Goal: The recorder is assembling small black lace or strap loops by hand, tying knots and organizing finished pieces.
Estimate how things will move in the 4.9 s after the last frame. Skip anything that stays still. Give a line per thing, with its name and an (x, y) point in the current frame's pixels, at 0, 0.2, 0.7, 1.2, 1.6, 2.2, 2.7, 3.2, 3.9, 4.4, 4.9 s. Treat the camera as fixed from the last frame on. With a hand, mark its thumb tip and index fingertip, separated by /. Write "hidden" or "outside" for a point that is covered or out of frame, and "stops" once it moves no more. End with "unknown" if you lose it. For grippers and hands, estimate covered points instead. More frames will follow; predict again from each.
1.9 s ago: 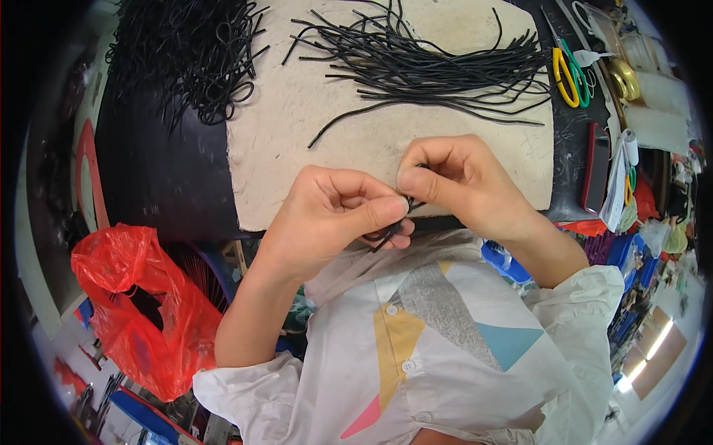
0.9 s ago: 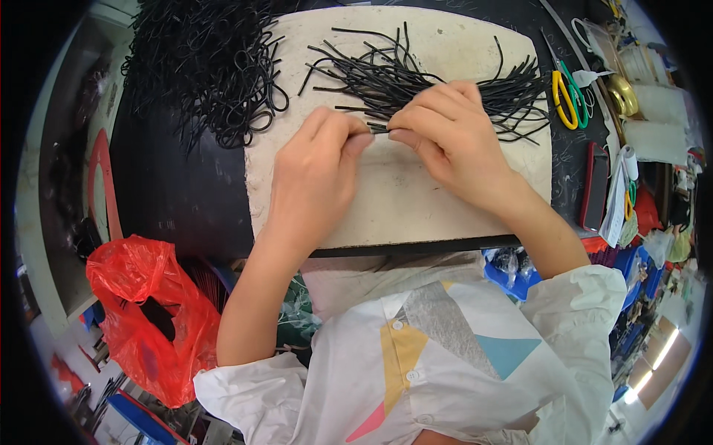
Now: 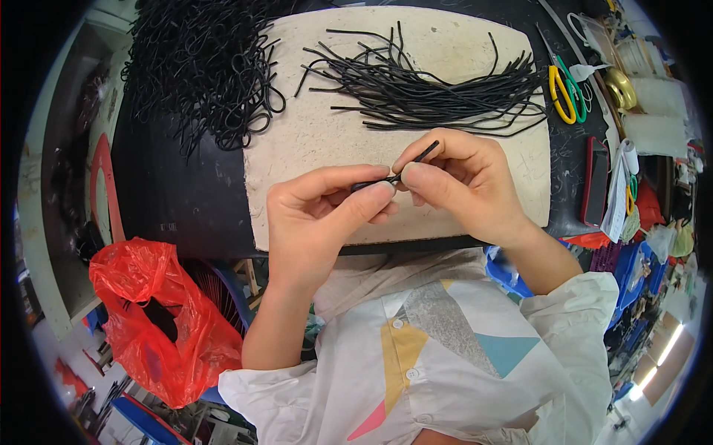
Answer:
black cord: (392, 179) (382, 176) (393, 169) (391, 192) (386, 228) (393, 211) (386, 211) (388, 208) (394, 204) (387, 206) (385, 200)
left hand: (378, 192)/(379, 167) (358, 191)/(358, 170) (377, 191)/(375, 167) (383, 203)/(384, 189) (395, 238)/(396, 226) (384, 213)/(389, 201) (383, 218)/(383, 205) (383, 220)/(368, 205) (377, 213)/(380, 203) (366, 200)/(373, 193) (368, 204)/(367, 190)
right hand: (410, 175)/(404, 175) (414, 187)/(412, 178) (411, 171)/(415, 161) (401, 169)/(409, 135) (385, 136)/(367, 125) (397, 208)/(394, 193) (400, 221)/(399, 205) (409, 209)/(399, 201) (405, 184)/(398, 175) (409, 194)/(397, 180) (408, 186)/(401, 175)

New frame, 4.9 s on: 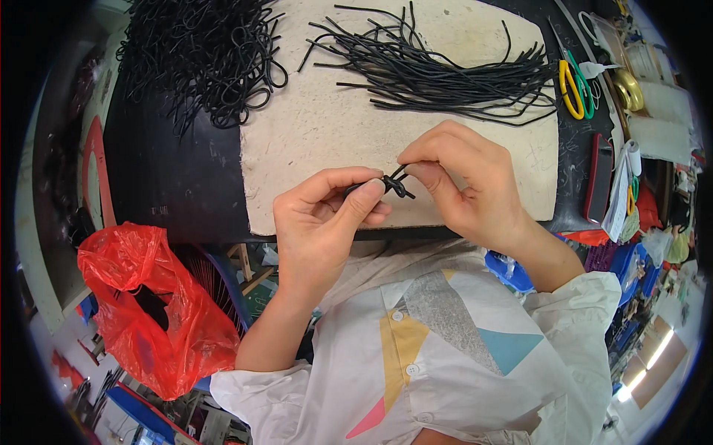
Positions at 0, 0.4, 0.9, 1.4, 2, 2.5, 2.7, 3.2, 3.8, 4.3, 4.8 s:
black cord: (393, 184) (383, 171) (377, 175) (390, 183) (394, 188) (397, 188) (397, 189) (385, 186) (387, 187) (382, 195) (409, 200)
left hand: (374, 187)/(373, 172) (364, 178)/(367, 165) (355, 177)/(362, 164) (374, 187)/(375, 173) (380, 191)/(382, 180) (377, 190)/(379, 175) (379, 190)/(381, 176) (363, 185)/(369, 171) (364, 176)/(370, 171) (340, 173)/(352, 174) (394, 218)/(392, 191)
right hand: (417, 170)/(411, 157) (404, 182)/(401, 173) (407, 188)/(409, 177) (408, 180)/(402, 171) (417, 177)/(409, 172) (414, 175)/(407, 173) (416, 169)/(409, 168) (403, 196)/(400, 184) (409, 203)/(416, 191) (417, 208)/(425, 200) (421, 185)/(416, 187)

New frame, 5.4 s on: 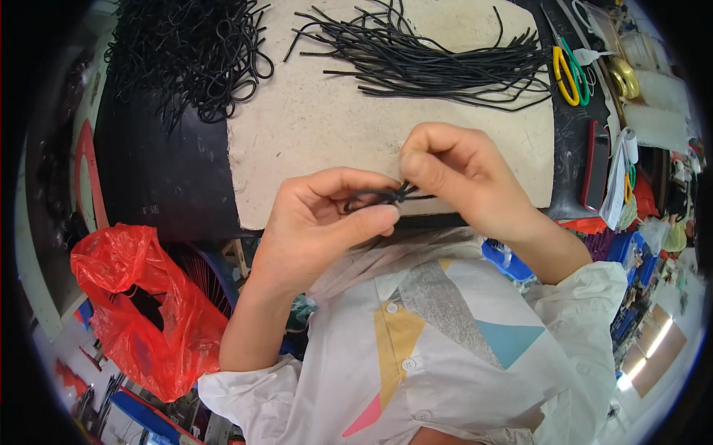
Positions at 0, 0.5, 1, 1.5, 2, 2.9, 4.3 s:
black cord: (398, 195) (395, 182) (395, 180) (390, 196) (394, 200) hidden hidden
black cord: hidden hidden hidden hidden hidden (434, 93) (414, 114)
left hand: (388, 206)/(389, 192) (383, 209)/(388, 181) (349, 175)/(372, 171) (366, 189)/(370, 174) (378, 213)/(376, 189) (298, 92)/(307, 68) (361, 133)/(354, 115)
right hand: (408, 163)/(404, 180) (399, 191)/(392, 178) (410, 158)/(399, 165) (409, 164)/(400, 158) (399, 187)/(394, 191) (443, 100)/(447, 95) (441, 146)/(443, 126)

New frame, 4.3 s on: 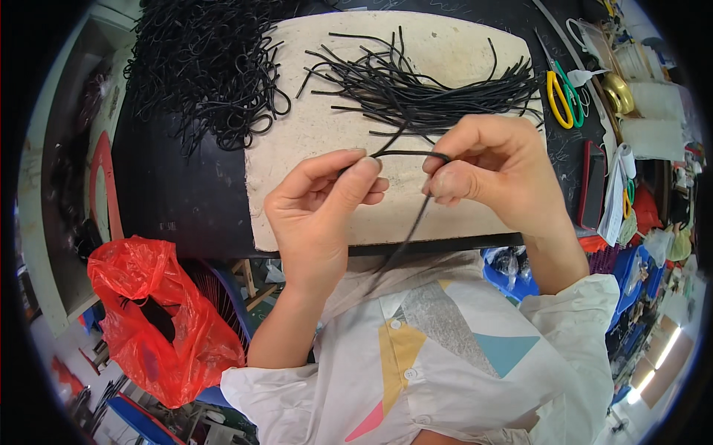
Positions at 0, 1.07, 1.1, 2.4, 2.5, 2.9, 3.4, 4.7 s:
black cord: (410, 154) (389, 179) (390, 181) (394, 213) (392, 204) (392, 212) (388, 216) (384, 202)
left hand: (365, 170)/(359, 154) (363, 184)/(361, 172) (369, 187)/(367, 175) (383, 221)/(377, 213) (368, 211)/(368, 208) (381, 225)/(380, 212) (366, 208)/(374, 203) (367, 207)/(371, 194)
right hand: (432, 181)/(435, 163) (419, 209)/(412, 199) (418, 219)/(410, 211) (418, 211)/(412, 203) (422, 210)/(417, 203) (413, 196)/(410, 182) (412, 201)/(401, 185) (399, 208)/(395, 197)

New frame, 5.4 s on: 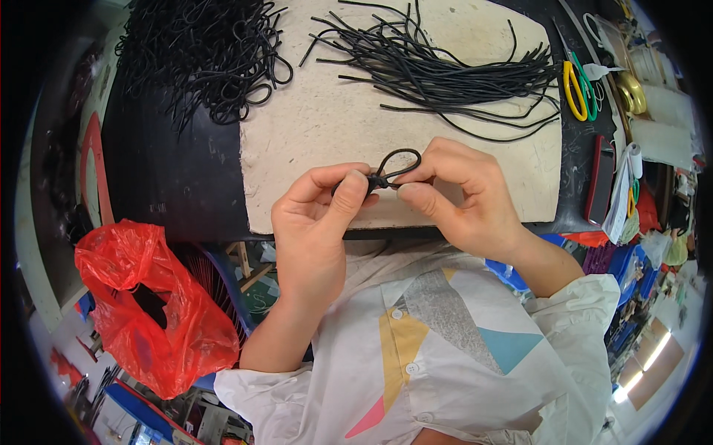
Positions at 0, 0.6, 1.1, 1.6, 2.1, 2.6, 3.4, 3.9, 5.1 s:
black cord: (378, 180) (355, 192) (403, 218) (412, 195) (406, 189) (405, 172) (399, 189) (409, 198) hidden
black cord: (472, 135) (472, 135) (472, 135) (472, 135) (472, 135) (472, 135) (472, 135) (472, 135) (427, 145)
left hand: (353, 174)/(361, 167) (323, 178)/(335, 179) (393, 217)/(400, 219) (384, 215)/(392, 196) (386, 220)/(393, 195) (368, 201)/(380, 182) (379, 197)/(375, 177) (386, 197)/(391, 184) (392, 138)/(399, 115)
right hand: (410, 193)/(410, 187) (413, 193)/(405, 179) (408, 196)/(405, 208) (420, 181)/(409, 174) (407, 206)/(404, 190) (428, 164)/(419, 167) (434, 161)/(416, 169) (424, 181)/(411, 179) (463, 158)/(470, 149)

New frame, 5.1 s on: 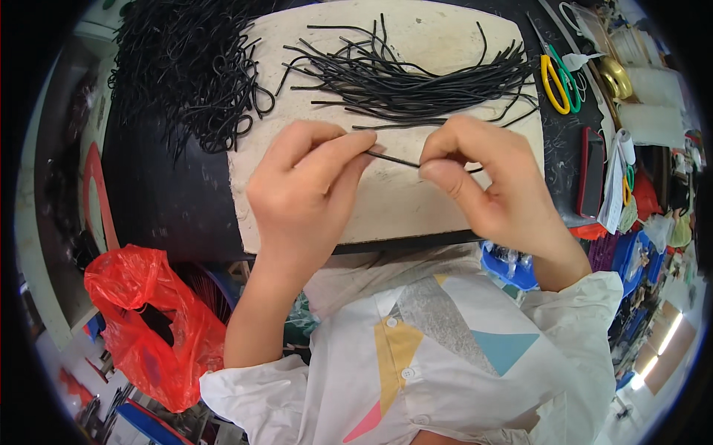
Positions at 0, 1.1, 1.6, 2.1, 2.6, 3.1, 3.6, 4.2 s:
black cord: (399, 160) (384, 167) (381, 196) (356, 180) (389, 216) (393, 225) (375, 193) (374, 208)
left hand: (363, 157)/(366, 135) (348, 183)/(346, 165) (374, 208)/(374, 196) (343, 198)/(346, 183) (381, 214)/(386, 202) (376, 231)/(376, 214) (359, 210)/(354, 204) (352, 207)/(358, 196)
right hand: (431, 170)/(437, 161) (419, 203)/(425, 195) (400, 176)/(406, 144) (401, 161)/(393, 147) (392, 198)/(389, 191) (397, 215)/(387, 212) (408, 201)/(404, 193) (398, 192)/(388, 172)

